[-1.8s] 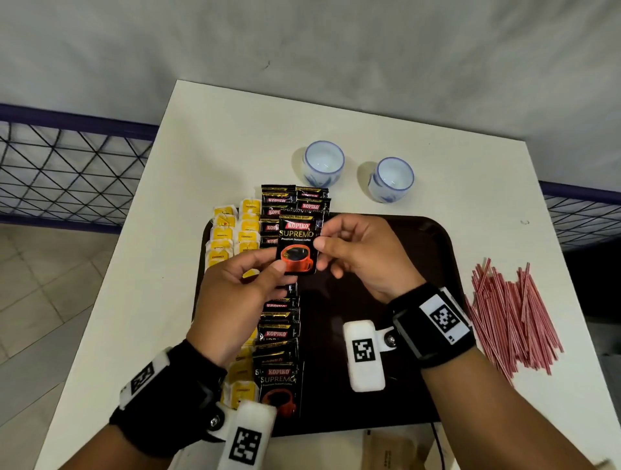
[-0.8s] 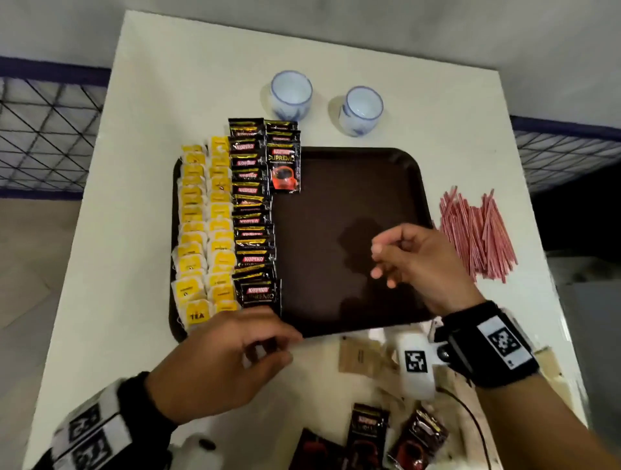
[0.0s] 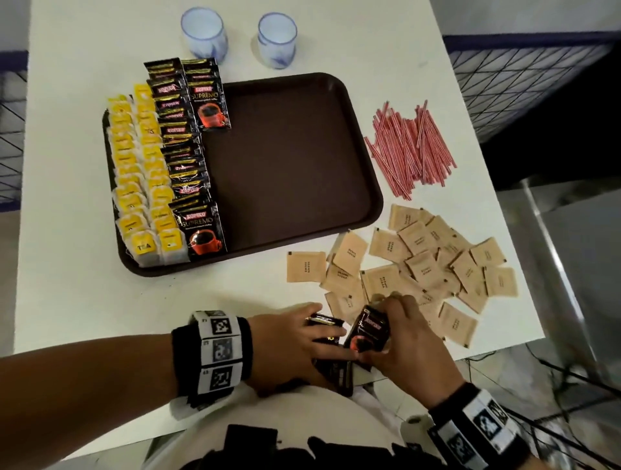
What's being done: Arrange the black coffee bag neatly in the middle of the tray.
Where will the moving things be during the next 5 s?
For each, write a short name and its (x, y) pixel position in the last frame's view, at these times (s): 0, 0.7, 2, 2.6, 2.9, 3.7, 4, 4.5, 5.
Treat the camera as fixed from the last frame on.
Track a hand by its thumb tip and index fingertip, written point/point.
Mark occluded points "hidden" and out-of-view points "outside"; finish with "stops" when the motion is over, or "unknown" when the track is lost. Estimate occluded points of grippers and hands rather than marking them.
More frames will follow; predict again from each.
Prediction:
black coffee sachet: (369, 332) (342, 213) (200, 105) (154, 62) (154, 62) (154, 62) (154, 62) hidden hidden
black coffee sachet: (334, 366) (305, 344) (224, 226) (200, 172) (226, 162) (221, 132) (217, 132) (199, 115) (199, 115)
black coffee sachet: hidden hidden hidden hidden hidden (126, 152) (135, 153) (155, 121) (189, 119)
black coffee sachet: hidden hidden hidden hidden hidden hidden hidden (149, 159) (176, 154)
left hand: (292, 385)/(339, 388) (280, 366)/(295, 351) (221, 277)/(220, 254) (218, 223)/(206, 202) (240, 213)/(233, 182) (175, 193)/(179, 193) (182, 192)/(187, 187) (173, 150)/(178, 143) (208, 152)/(200, 119)
right hand: (358, 363)/(373, 311) (368, 226)/(369, 212) (228, 100)/(226, 90) (231, 128)/(236, 135) (243, 166)/(247, 164) (232, 118)/(232, 109) (228, 119)/(231, 106) (217, 123)/(217, 126) (237, 177)/(243, 176)

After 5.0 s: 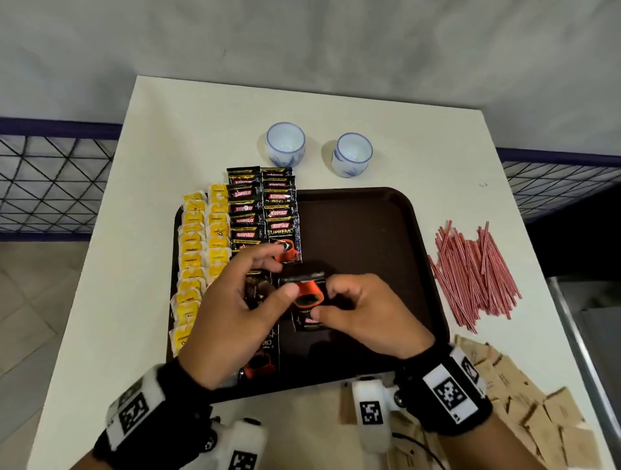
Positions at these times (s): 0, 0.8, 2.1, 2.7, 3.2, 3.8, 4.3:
black coffee sachet: (308, 300) (339, 328) (283, 253) (277, 242) stops
black coffee sachet: (259, 289) (285, 310) (247, 335) (262, 310) (299, 274) (287, 268) (285, 268)
left hand: (291, 289)/(289, 255) (318, 309)/(322, 280) (245, 328)/(254, 288) (251, 298)/(253, 281) (260, 297)/(257, 281) (241, 329)/(248, 318) (248, 329)/(255, 322)
right hand: (312, 312)/(320, 314) (352, 305)/(355, 305) (300, 234)/(304, 228) (300, 249)/(304, 251) (318, 262)/(321, 262) (303, 255)/(307, 253) (297, 255)/(305, 253)

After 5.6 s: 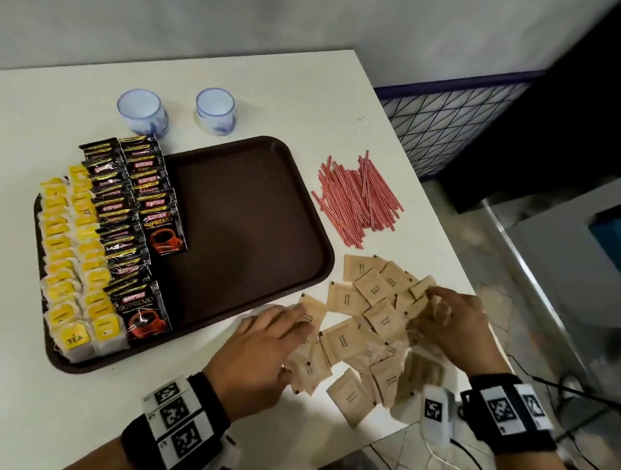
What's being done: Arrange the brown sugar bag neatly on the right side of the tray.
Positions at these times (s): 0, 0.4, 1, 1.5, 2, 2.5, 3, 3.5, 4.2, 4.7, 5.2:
bunch of brown sugar packets: (374, 325) (354, 332) (342, 338) (335, 329) (356, 304) (391, 276) (293, 255) (216, 270) (165, 277) (177, 261) (41, 246)
brown sugar packet: hidden hidden hidden hidden hidden hidden hidden hidden (231, 253) (206, 249) (261, 188)
left hand: (291, 377)/(312, 323) (282, 390)/(298, 346) (283, 400)/(302, 346) (284, 393)/(312, 360) (284, 409)/(303, 366) (300, 357)/(304, 336) (299, 284)/(289, 255) (225, 264)/(228, 249) (174, 278)/(186, 259) (190, 267)/(188, 251) (68, 256)/(63, 234)
right hand: (420, 326)/(426, 295) (374, 315)/(404, 276) (341, 332)/(377, 287) (333, 334)/(349, 292) (355, 317)/(355, 308) (394, 280)/(393, 272) (296, 248)/(294, 236) (231, 264)/(218, 259) (236, 249)/(195, 220) (211, 252)/(197, 242) (269, 184)/(267, 179)

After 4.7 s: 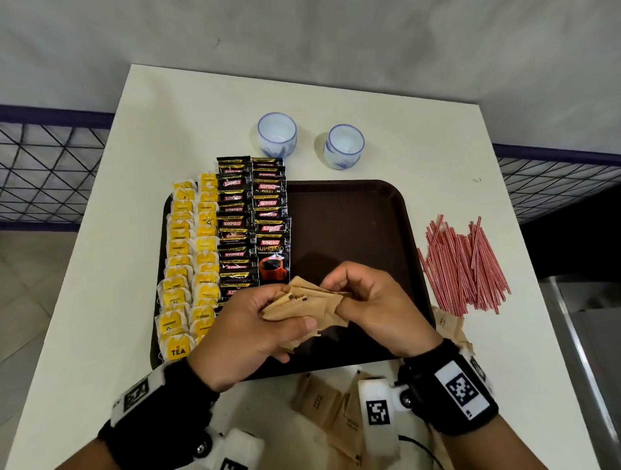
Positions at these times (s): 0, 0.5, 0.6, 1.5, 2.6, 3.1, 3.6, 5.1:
bunch of brown sugar packets: (301, 308) (188, 265) (148, 267) (136, 315) (146, 314) (176, 315) (184, 319) (236, 281)
brown sugar packet: (332, 304) (384, 243) (393, 232) (360, 230) (278, 213) (275, 217) (273, 215) (263, 208)
dark brown tray: (291, 271) (291, 271) (291, 271) (284, 292) (268, 316) stops
left hand: (317, 321)/(314, 301) (209, 282)/(205, 255) (165, 278)/(167, 257) (144, 323)/(159, 297) (162, 337)/(167, 310) (186, 339)/(193, 307) (195, 340)/(203, 308) (250, 285)/(252, 259)
right hand: (332, 306)/(323, 293) (391, 240)/(394, 238) (403, 227)/(405, 228) (371, 226)/(372, 226) (295, 202)/(291, 205) (290, 205)/(289, 207) (290, 203)/(285, 206) (283, 244)/(289, 241)

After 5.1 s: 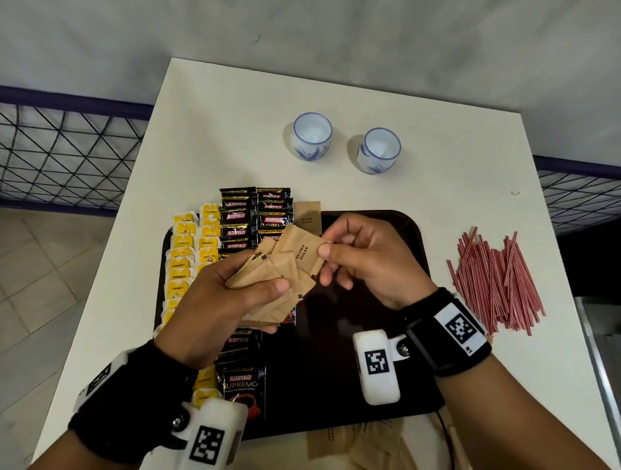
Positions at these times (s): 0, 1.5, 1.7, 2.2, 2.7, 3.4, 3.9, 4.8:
bunch of brown sugar packets: (271, 283) (268, 286) (254, 295) (249, 307) (252, 307) (259, 289) (274, 286) (273, 286)
brown sugar packet: (302, 249) (314, 248) (324, 229) (310, 228) (306, 229) (299, 223) stops
left hand: (285, 288)/(288, 262) (280, 298)/(283, 270) (264, 305)/(266, 275) (263, 319)/(267, 294) (263, 320)/(268, 292) (270, 298)/(272, 275) (288, 277)/(293, 270) (273, 293)/(278, 268)
right hand: (319, 249)/(324, 245) (329, 249)/(332, 250) (340, 229)/(342, 229) (329, 223)/(328, 225) (325, 223)/(322, 225) (316, 239)/(311, 236) (282, 308)/(269, 248) (334, 232)/(345, 231)

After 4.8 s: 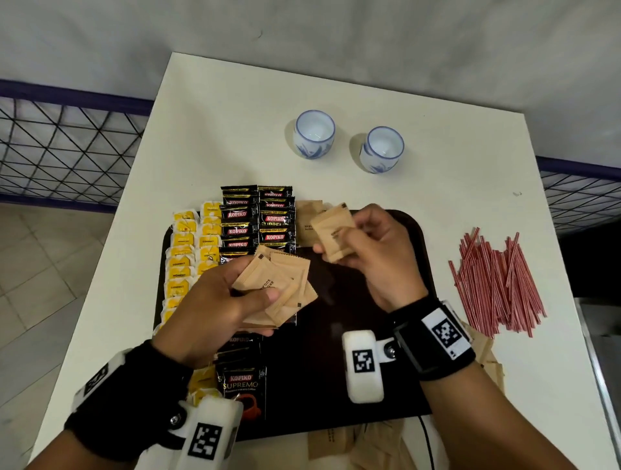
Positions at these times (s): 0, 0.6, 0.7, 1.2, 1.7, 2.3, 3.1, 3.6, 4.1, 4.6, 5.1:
bunch of brown sugar packets: (275, 286) (258, 292) (257, 292) (259, 297) (259, 297) (284, 281) (298, 291) (268, 269) (251, 262) (248, 264) (185, 245)
brown sugar packet: (335, 232) (329, 238) (325, 241) (315, 238) (311, 239) (307, 233) stops
brown sugar packet: hidden hidden hidden hidden hidden hidden (307, 262) (338, 247) (311, 254) stops
left hand: (274, 293)/(280, 267) (256, 300)/(262, 273) (256, 300)/(262, 273) (258, 306)/(263, 277) (258, 305)/(264, 280) (284, 287)/(289, 260) (306, 290)/(308, 261) (271, 277)/(273, 248) (255, 266)/(256, 234) (251, 267)/(253, 238) (191, 252)/(187, 233)
right hand: (336, 232)/(348, 231) (338, 230)/(334, 227) (342, 228)/(328, 226) (331, 225)/(328, 222) (325, 225)/(323, 223) (320, 263)/(320, 250) (316, 274)/(323, 257) (355, 240)/(349, 233) (321, 238)/(319, 237) (319, 235)/(316, 231) (401, 235)/(402, 233)

